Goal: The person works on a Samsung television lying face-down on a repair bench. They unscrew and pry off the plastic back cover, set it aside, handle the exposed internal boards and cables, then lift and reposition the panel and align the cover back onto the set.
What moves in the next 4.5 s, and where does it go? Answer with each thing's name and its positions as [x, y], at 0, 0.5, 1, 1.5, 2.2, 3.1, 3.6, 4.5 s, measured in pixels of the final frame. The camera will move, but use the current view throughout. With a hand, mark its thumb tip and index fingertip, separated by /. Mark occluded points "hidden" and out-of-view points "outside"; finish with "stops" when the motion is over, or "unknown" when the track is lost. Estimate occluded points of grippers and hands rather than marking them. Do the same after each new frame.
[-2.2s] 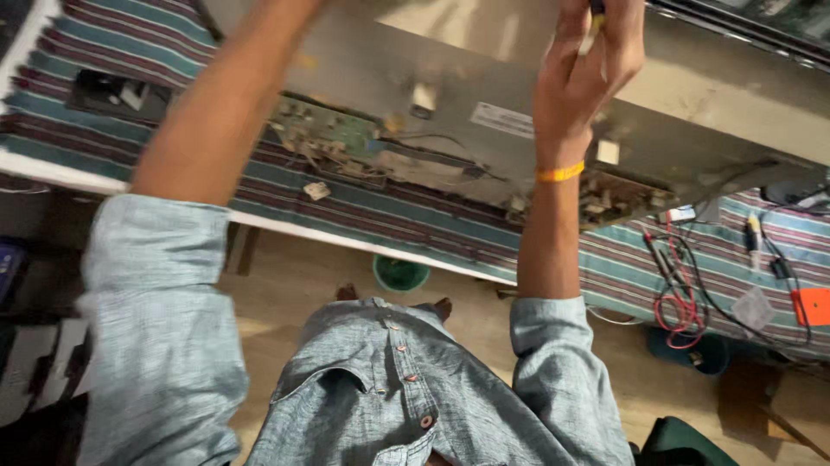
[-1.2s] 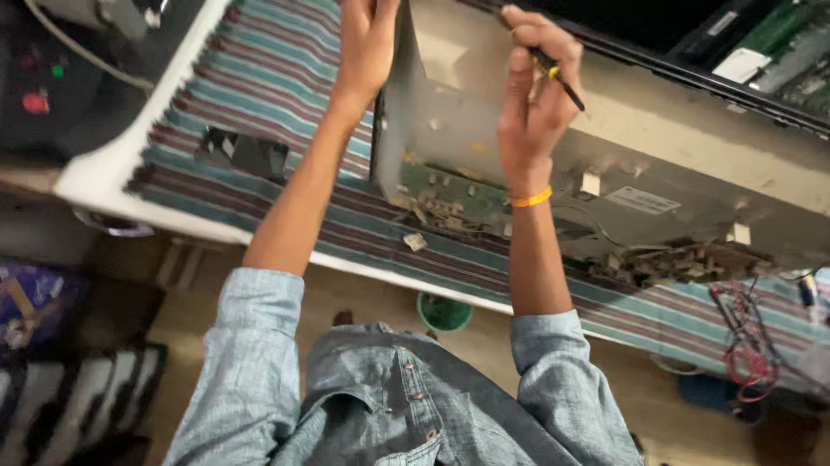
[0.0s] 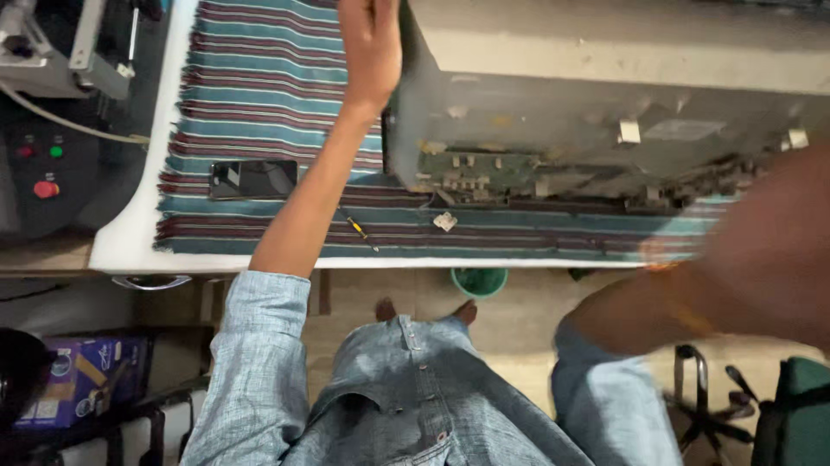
Samsung flat-screen television: [622, 104] [617, 105] [611, 106] [639, 98] [624, 102] [609, 94] [631, 87] [644, 94]
small yellow and black screwdriver: [357, 228] [357, 228] [357, 228] [357, 228] [357, 228] [366, 229] [430, 211] [527, 38]

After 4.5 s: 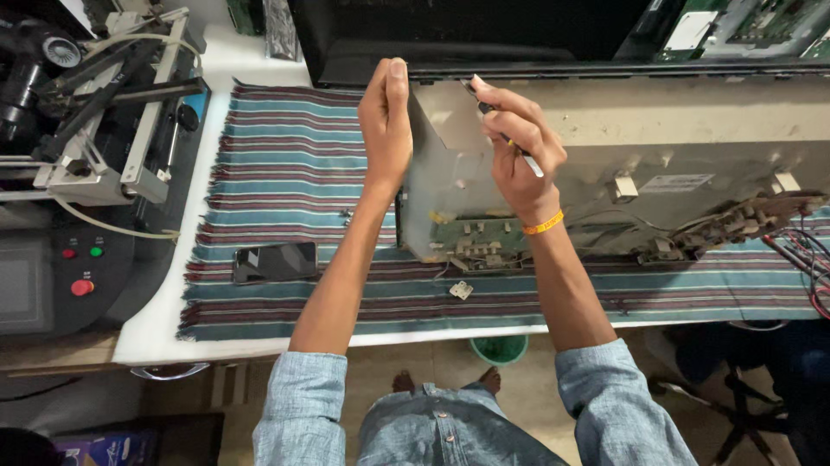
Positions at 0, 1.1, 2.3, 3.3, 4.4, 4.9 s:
Samsung flat-screen television: [622, 166] [607, 153] [577, 159] [605, 157] [595, 163] [606, 142]
small yellow and black screwdriver: [506, 133] [483, 137] [426, 137] [427, 108] hidden [423, 172]
left hand: [397, 68]/[397, 95] [397, 119]/[414, 122] [415, 114]/[424, 116] [419, 102]/[429, 121] [422, 105]/[437, 121] [419, 178]/[431, 179]
right hand: [494, 113]/[490, 114] [467, 121]/[473, 120] [456, 132]/[434, 138] [435, 92]/[431, 96] unknown

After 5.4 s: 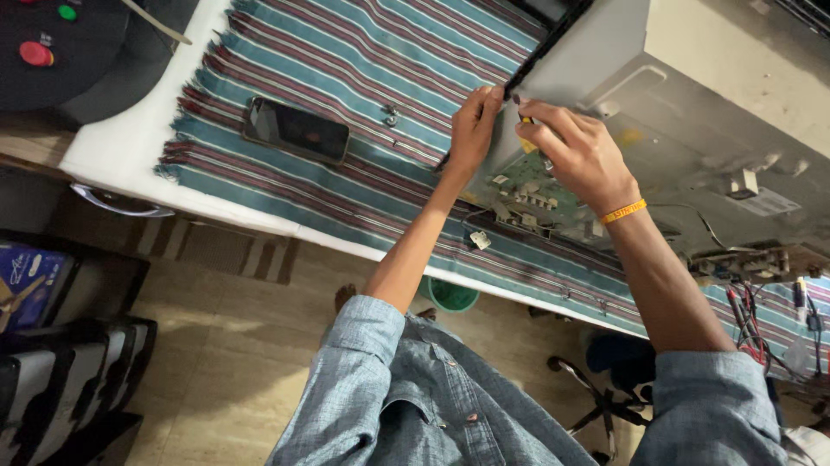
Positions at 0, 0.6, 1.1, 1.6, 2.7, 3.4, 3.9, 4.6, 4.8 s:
Samsung flat-screen television: [713, 142] [703, 141] [706, 142] [697, 156] [675, 174] [699, 177] [674, 170] [646, 156] [633, 146]
small yellow and black screwdriver: [530, 127] [520, 122] [493, 171] [475, 205] [437, 196] hidden hidden [368, 178] [368, 178]
left hand: [496, 92]/[501, 98] [496, 92]/[501, 101] [496, 93]/[504, 96] [494, 92]/[491, 111] [484, 91]/[471, 110] [493, 85]/[493, 96] [475, 81]/[458, 109] [465, 91]/[463, 93] [464, 92]/[451, 61]
right hand: [544, 146]/[526, 130] [530, 137]/[514, 126] [517, 114]/[506, 100] [463, 195]/[474, 197] [432, 186]/[436, 176] [389, 172]/[414, 156] [362, 181]/[364, 193] outside outside

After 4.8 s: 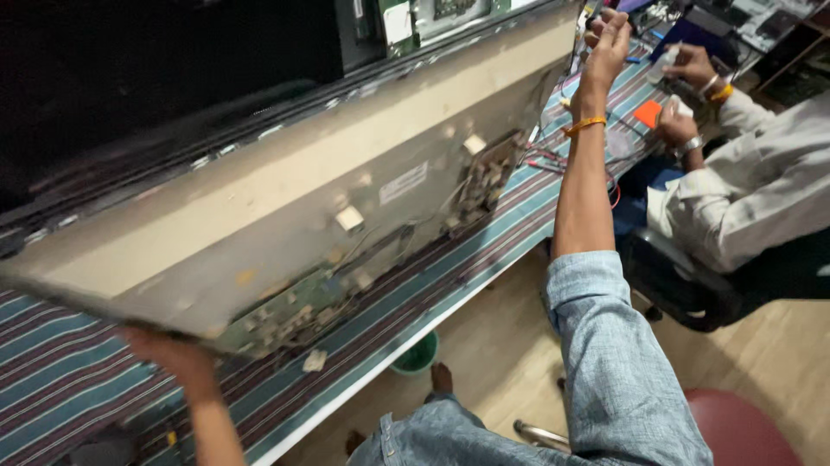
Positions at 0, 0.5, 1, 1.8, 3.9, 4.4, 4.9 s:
Samsung flat-screen television: [324, 194] [340, 183] [337, 195] [347, 182] outside [154, 95] [238, 116]
left hand: [149, 326]/[131, 307] [115, 353]/[96, 314] [99, 350]/[48, 344] [75, 358]/[43, 343] unknown

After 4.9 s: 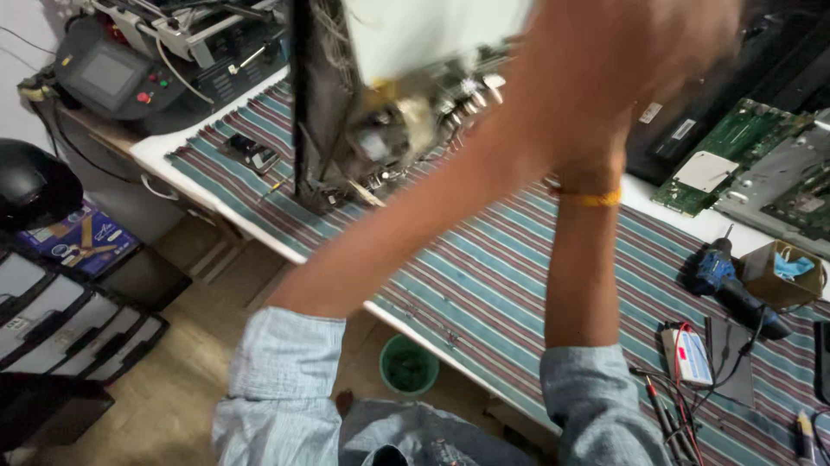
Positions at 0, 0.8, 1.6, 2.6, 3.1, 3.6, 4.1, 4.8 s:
Samsung flat-screen television: [415, 71] [538, 255] [502, 275] [477, 259] [484, 259] [485, 268] [481, 262] [482, 255]
right hand: [656, 26]/outside [734, 329]/[694, 317] [670, 357]/[652, 369] [646, 424]/[647, 437] [631, 361]/[647, 365] [455, 168]/[468, 145] [456, 156]/[464, 150] [455, 158]/[467, 154]

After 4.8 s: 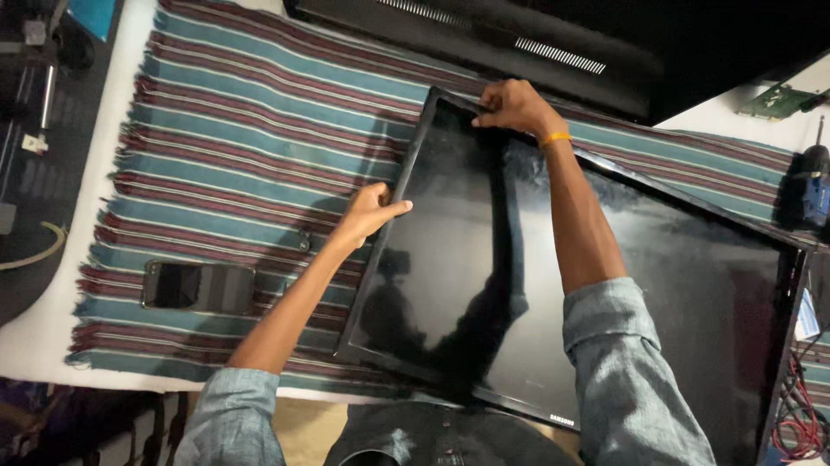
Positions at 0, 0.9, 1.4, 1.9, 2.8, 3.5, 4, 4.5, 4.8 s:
Samsung flat-screen television: [577, 278] [573, 274] [573, 276] [535, 272] [574, 272] [568, 272] [563, 273] [566, 278] [571, 279]
left hand: [410, 205]/[393, 208] [377, 306]/[367, 297] [374, 299]/[352, 300] [350, 285]/[331, 289] stops
right hand: [475, 124]/[486, 105] [482, 115]/[493, 101] [486, 108]/[496, 92] [611, 211]/[635, 199] outside outside outside outside outside

